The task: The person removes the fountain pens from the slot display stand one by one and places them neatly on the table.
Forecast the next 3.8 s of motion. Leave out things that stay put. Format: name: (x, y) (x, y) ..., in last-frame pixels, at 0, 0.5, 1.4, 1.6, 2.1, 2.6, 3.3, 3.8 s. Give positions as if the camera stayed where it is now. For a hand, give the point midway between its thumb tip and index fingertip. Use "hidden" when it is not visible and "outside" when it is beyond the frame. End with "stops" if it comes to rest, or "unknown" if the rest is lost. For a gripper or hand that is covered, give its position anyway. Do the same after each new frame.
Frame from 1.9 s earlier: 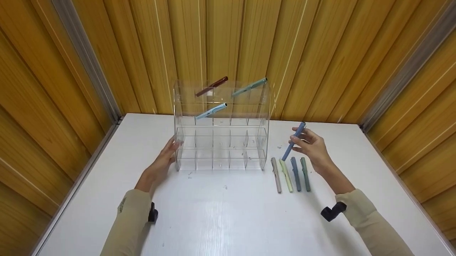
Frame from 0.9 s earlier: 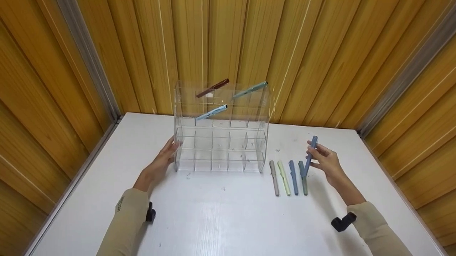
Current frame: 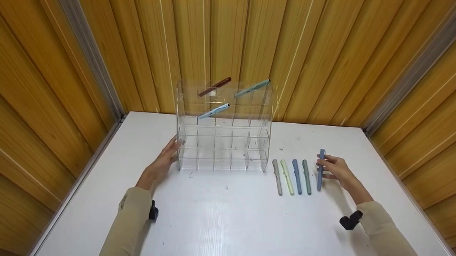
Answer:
right hand: (322, 160) (323, 167) (318, 169) (318, 169) (318, 168) (327, 165) (306, 154) (273, 144)

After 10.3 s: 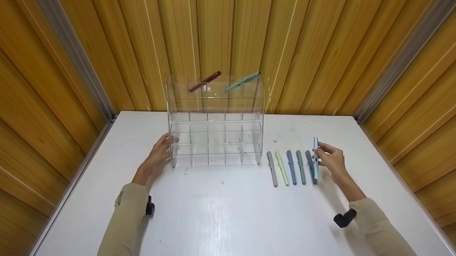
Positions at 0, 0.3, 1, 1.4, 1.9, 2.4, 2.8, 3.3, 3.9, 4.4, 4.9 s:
light blue fountain pen: (316, 158) (319, 158) (324, 162) (324, 164) (324, 168) (322, 168) (320, 168) (321, 168) (321, 168) (321, 168) hidden
left hand: (176, 139) (177, 138) (176, 139) (176, 138) (176, 139) (176, 138) (176, 138) (174, 134) (176, 118) (177, 123) (177, 124)
right hand: (321, 148) (325, 149) (326, 154) (328, 157) (325, 161) (323, 162) (323, 162) (324, 162) (322, 148) (300, 128) (286, 116)

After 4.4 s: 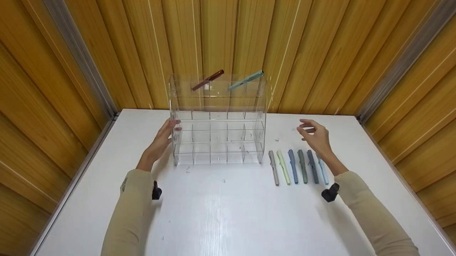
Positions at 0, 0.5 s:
right hand: (302, 127) (289, 115)

